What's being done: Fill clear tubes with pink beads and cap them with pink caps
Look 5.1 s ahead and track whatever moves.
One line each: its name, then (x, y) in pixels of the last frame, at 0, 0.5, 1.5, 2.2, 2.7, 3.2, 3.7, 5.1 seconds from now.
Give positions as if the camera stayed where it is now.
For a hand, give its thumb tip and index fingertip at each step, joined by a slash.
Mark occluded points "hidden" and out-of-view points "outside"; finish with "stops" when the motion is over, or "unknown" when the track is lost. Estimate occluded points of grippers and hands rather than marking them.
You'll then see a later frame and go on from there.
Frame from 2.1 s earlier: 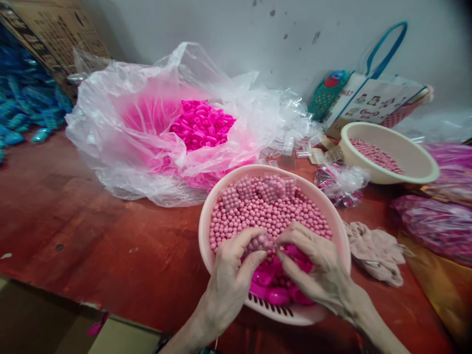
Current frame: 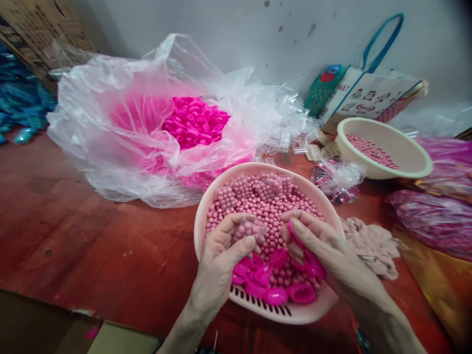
clear tube of pink beads: (249, 231) (261, 249) (255, 242) (256, 249) (252, 246) (251, 247) (257, 260) (251, 259)
pink plastic cap: (296, 234) (292, 208) (283, 226) (275, 243) (269, 236) (262, 235) (261, 241) (255, 239)
left hand: (256, 237)/(253, 220) (274, 256)/(274, 239) (263, 250)/(262, 233) (272, 256)/(270, 247) (269, 250)/(267, 241) (265, 248)/(269, 239) (263, 252)/(266, 232) (256, 248)/(258, 233)
right hand: (291, 223)/(283, 223) (300, 194)/(297, 187) (290, 232)/(278, 218) (282, 241)/(288, 264) (275, 247)/(264, 229) (270, 255)/(263, 224) (263, 270)/(259, 246) (256, 262)/(249, 233)

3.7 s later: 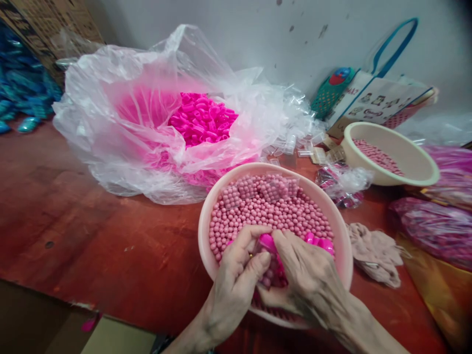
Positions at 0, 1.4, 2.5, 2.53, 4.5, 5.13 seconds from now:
clear tube of pink beads: (291, 188) (291, 188) (291, 188) (291, 188) (291, 217) (267, 253)
left hand: (271, 254)/(273, 234) (263, 249)/(266, 235) (271, 248)/(270, 233) (271, 249)/(270, 233) (152, 253)/(149, 232) (277, 258)/(278, 235)
right hand: (269, 272)/(266, 248) (263, 264)/(256, 234) (255, 270)/(267, 256) (256, 269)/(268, 258) (306, 216)/(306, 220) (281, 270)/(270, 248)

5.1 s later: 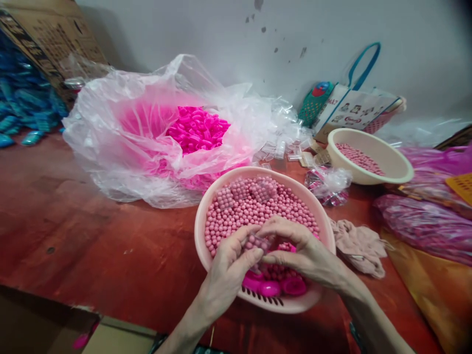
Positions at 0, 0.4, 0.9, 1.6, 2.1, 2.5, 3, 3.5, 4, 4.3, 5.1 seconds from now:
clear tube of pink beads: (257, 245) (258, 246) (257, 241) (255, 237) (253, 230) (252, 224) (248, 228) (248, 227) (245, 226) (243, 225) (255, 229)
left hand: (265, 248)/(266, 229) (264, 250)/(266, 229) (259, 250)/(259, 227) (254, 244)/(264, 231) (249, 234)/(258, 219) (248, 228)/(257, 214) (245, 232)/(254, 217) (242, 232)/(252, 221) (240, 232)/(248, 222) (239, 228)/(247, 219) (248, 233)/(258, 225)
right hand: (267, 258)/(258, 239) (264, 259)/(265, 250) (281, 244)/(280, 241) (273, 258)/(263, 259) (270, 254)/(267, 256) (270, 254)/(264, 253) (273, 257)/(267, 254) (270, 254)/(267, 254) (270, 255)/(266, 252) (270, 256)/(266, 252) (269, 243)/(258, 220)

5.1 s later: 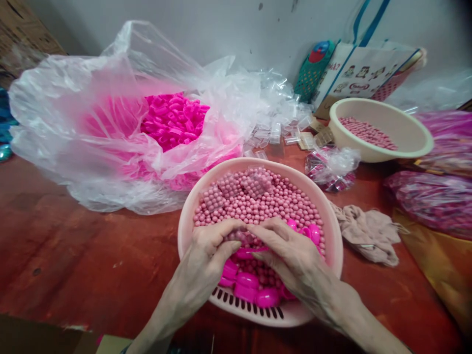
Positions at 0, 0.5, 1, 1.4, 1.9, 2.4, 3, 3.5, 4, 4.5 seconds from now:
clear tube of pink beads: (243, 238) (246, 245) (248, 244) (251, 239) (255, 245) (250, 241) (245, 247) (238, 245) (240, 239) (231, 233)
left hand: (237, 241)/(249, 229) (248, 253)/(260, 236) (242, 256)/(251, 232) (247, 254)/(250, 224) (249, 253)/(255, 223) (255, 244)/(259, 224) (248, 247)/(255, 225) (239, 235)/(248, 220) (245, 247)/(249, 223) (230, 231)/(235, 211)
right hand: (262, 250)/(246, 227) (262, 256)/(254, 253) (260, 255)/(259, 253) (262, 254)/(261, 245) (263, 258)/(262, 248) (269, 244)/(260, 241) (263, 243)/(258, 246) (258, 234)/(250, 231) (258, 238)/(243, 228) (271, 241)/(261, 233)

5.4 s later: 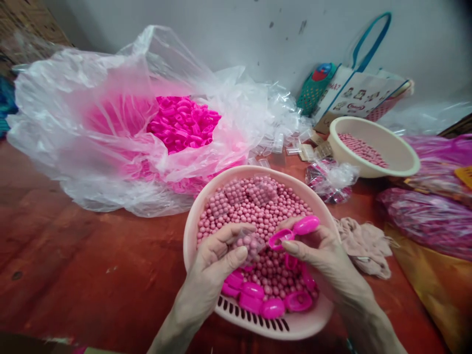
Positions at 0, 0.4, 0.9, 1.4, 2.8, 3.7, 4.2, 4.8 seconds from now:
clear tube of pink beads: (249, 245) (250, 256) (245, 253) (236, 256) (245, 261) (246, 257) stops
pink plastic cap: (281, 239) (268, 238) (253, 236) (251, 246) (260, 253) (256, 249) (253, 247) (253, 243)
pink plastic cap: (306, 225) (309, 249) stops
left hand: (250, 246)/(254, 228) (253, 253)/(257, 232) (249, 249)/(251, 232) (263, 264)/(259, 243) (261, 268)/(262, 243) (260, 264)/(260, 268) (259, 262)/(257, 267) (257, 257)/(258, 257)
right hand: (282, 244)/(288, 234) (273, 250)/(276, 241) (273, 262)/(256, 247) (266, 269)/(255, 260) (281, 274)/(262, 255) (277, 266)/(264, 250) (272, 263)/(263, 252) (267, 256)/(259, 245)

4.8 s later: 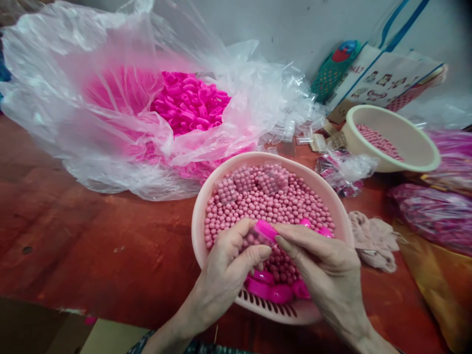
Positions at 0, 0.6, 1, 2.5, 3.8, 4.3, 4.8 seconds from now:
clear tube of pink beads: (255, 244) (255, 243) (258, 250) (245, 239) hidden hidden hidden
clear tube of pink beads: (274, 178) (274, 178) (274, 178) (274, 178) (279, 178) (260, 221) (239, 227)
pink plastic cap: (265, 230) (265, 226) (264, 233) (253, 219) hidden hidden hidden
left hand: (269, 244)/(269, 245) (265, 237)/(264, 210) (262, 248)/(265, 219) (252, 226)/(252, 205) unknown
right hand: (280, 244)/(274, 232) (264, 263)/(272, 223) (259, 260)/(264, 248) (244, 249)/(248, 215) (281, 182)/(282, 171) (268, 226)/(267, 206) (253, 247)/(244, 228)

